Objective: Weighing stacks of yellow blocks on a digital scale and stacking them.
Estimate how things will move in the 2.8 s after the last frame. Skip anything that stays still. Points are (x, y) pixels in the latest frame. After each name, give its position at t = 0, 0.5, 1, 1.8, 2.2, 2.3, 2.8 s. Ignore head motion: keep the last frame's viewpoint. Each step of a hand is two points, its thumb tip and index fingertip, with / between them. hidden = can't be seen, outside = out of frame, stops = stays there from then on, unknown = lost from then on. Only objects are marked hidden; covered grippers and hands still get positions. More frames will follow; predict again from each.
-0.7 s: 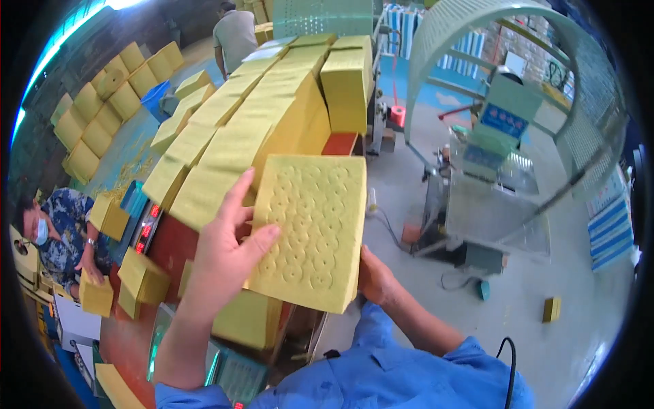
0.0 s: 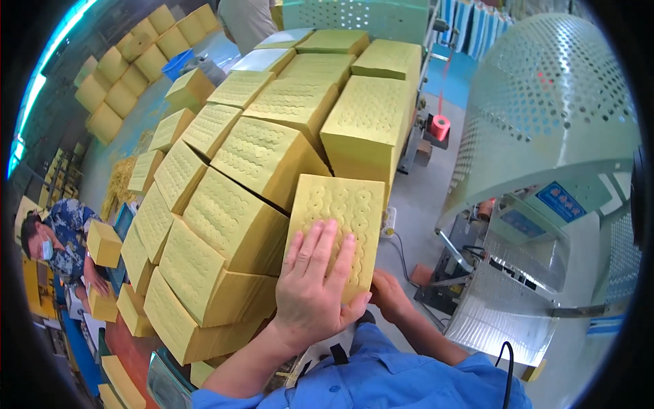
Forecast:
stack of yellow embossed paper: (333, 237) (332, 231) (329, 210) (324, 210) (333, 210) stops
left hand: (371, 289)/(350, 238) (343, 288)/(346, 246) (335, 261)/(340, 221) (349, 255)/(345, 215) (328, 301)/(316, 269) (306, 320)/(289, 295) outside
right hand: (368, 273)/(355, 272) (355, 281)/(345, 273) (354, 269)/(346, 264) (355, 261)/(354, 248) (376, 281)/(371, 262) (370, 295)/(363, 268) (251, 388)/(230, 373)

